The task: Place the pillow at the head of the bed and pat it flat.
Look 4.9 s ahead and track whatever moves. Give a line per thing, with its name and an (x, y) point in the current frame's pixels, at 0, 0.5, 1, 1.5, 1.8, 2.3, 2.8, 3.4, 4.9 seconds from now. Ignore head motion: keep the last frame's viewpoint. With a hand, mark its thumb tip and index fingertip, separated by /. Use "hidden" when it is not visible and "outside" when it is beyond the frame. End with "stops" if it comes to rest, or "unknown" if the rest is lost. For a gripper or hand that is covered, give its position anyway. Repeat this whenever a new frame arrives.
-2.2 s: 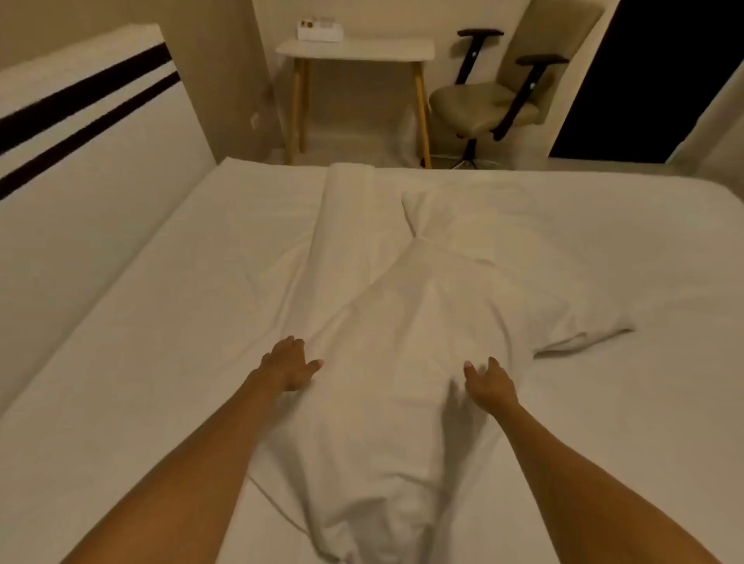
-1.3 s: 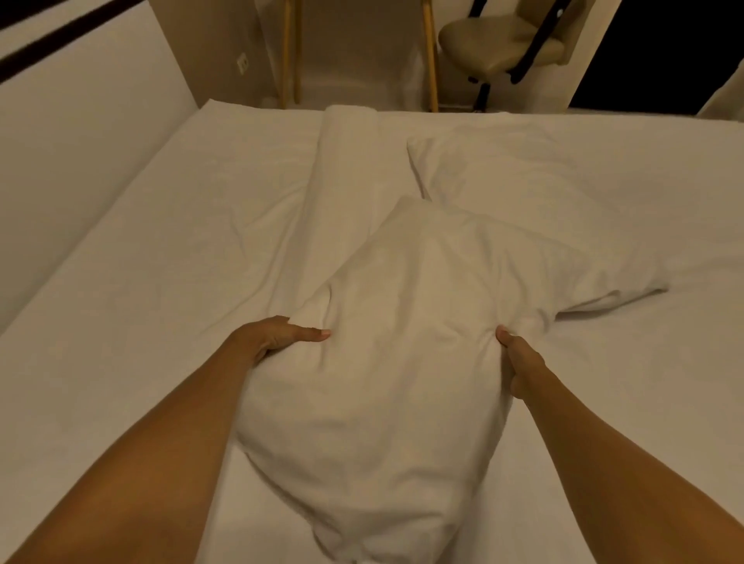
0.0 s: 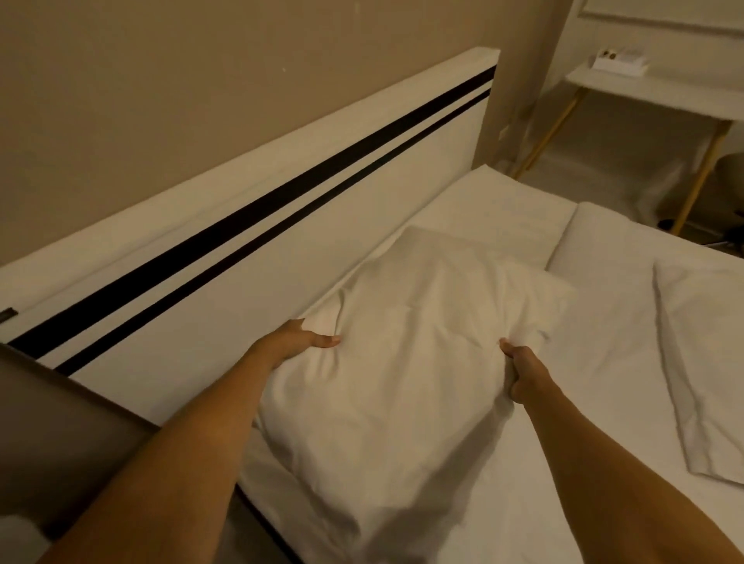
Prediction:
white pillow: (407, 372) (350, 338) (336, 344) (340, 349) (342, 346) (335, 342) stops
left hand: (348, 340)/(326, 328) (295, 313)/(281, 307) (288, 322)/(270, 318) (285, 333)/(271, 335) (291, 320)/(275, 311) (350, 362)/(320, 348) (336, 407)/(313, 388) (335, 454)/(334, 432) (297, 325)/(277, 321)
right hand: (496, 341)/(501, 350) (418, 315)/(427, 326) (400, 328)/(407, 341) (405, 330)/(415, 346) (412, 311)/(431, 306) (359, 314)/(358, 298) (419, 297)/(415, 278) (436, 322)/(441, 304) (328, 299)/(326, 288)

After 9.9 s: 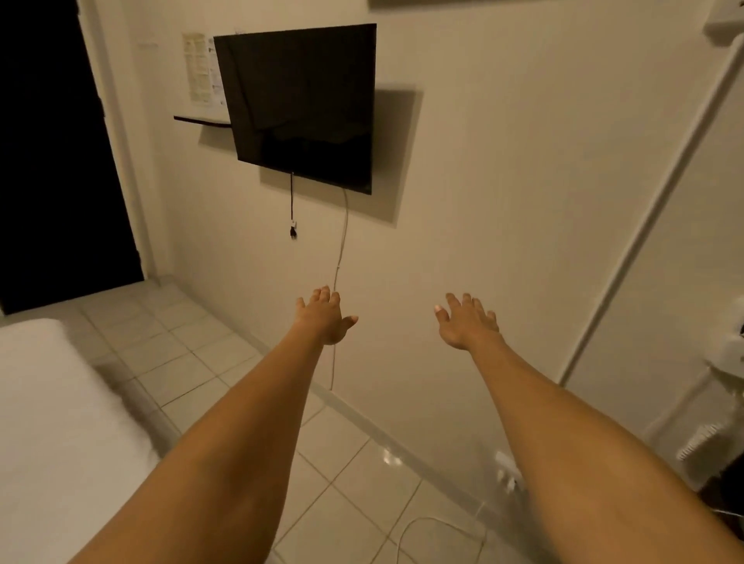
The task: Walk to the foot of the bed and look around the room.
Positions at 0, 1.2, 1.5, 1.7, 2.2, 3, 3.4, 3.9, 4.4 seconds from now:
left hand: (354, 315)/(334, 288) (238, 225)/(215, 212) (199, 220)/(175, 209) (172, 209)/(149, 198) (126, 182)/(101, 171) (43, 169)/(15, 160) outside outside outside
right hand: (439, 307)/(451, 293) (276, 213)/(278, 208) (238, 204)/(240, 200) (213, 195)/(215, 191) (163, 172)/(165, 168) (83, 160)/(83, 156) (46, 150)/(47, 148) outside outside

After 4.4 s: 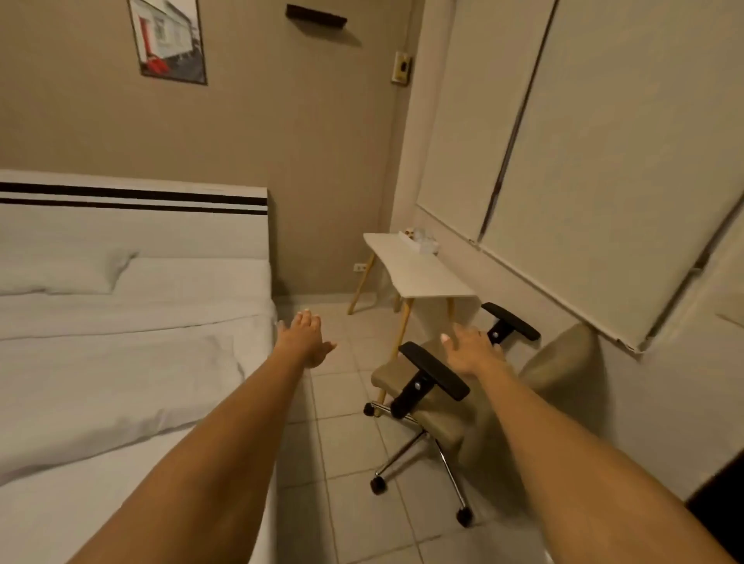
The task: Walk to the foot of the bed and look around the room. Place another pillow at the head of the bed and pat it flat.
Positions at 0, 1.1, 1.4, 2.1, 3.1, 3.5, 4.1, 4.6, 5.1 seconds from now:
white pillow: (110, 398) (110, 398) (110, 398) (110, 398) (144, 394) (147, 391) (170, 344) (182, 292) (206, 265)
left hand: (335, 340)/(315, 311) (145, 312)/(105, 309) (95, 302)/(51, 302) (89, 344)/(52, 362) (102, 408)/(107, 443) (112, 400)/(117, 430) (131, 348)/(135, 391) (146, 288)/(144, 314) (180, 261)/(176, 281)
right hand: (444, 336)/(455, 325) (241, 256)/(241, 251) (189, 246)/(189, 242) (129, 281)/(122, 282) (124, 355)/(127, 355) (123, 351)/(131, 355) (143, 302)/(141, 306) (172, 248)/(169, 251) (197, 227)/(194, 229)

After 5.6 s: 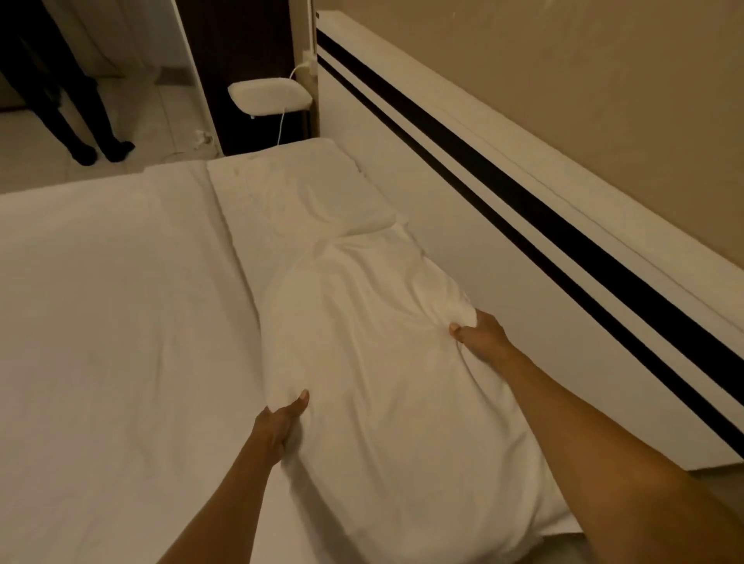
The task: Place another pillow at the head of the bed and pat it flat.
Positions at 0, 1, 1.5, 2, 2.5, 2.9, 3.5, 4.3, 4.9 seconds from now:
white pillow: (395, 395) (424, 359) stops
left hand: (316, 385)/(300, 397) (375, 373)/(346, 375) (413, 301)/(408, 284) (448, 305)/(454, 289) (446, 307)/(451, 290) (445, 308)/(449, 290) (376, 273)/(377, 258) (339, 291)/(335, 273) (316, 302)/(306, 300)
right hand: (450, 326)/(458, 316) (485, 326)/(492, 312) (464, 326)/(476, 316) (458, 331)/(473, 322) (458, 332)/(474, 322) (476, 360)/(498, 356) (494, 391)/(520, 390) (430, 440)/(460, 438) (406, 476)/(414, 434)

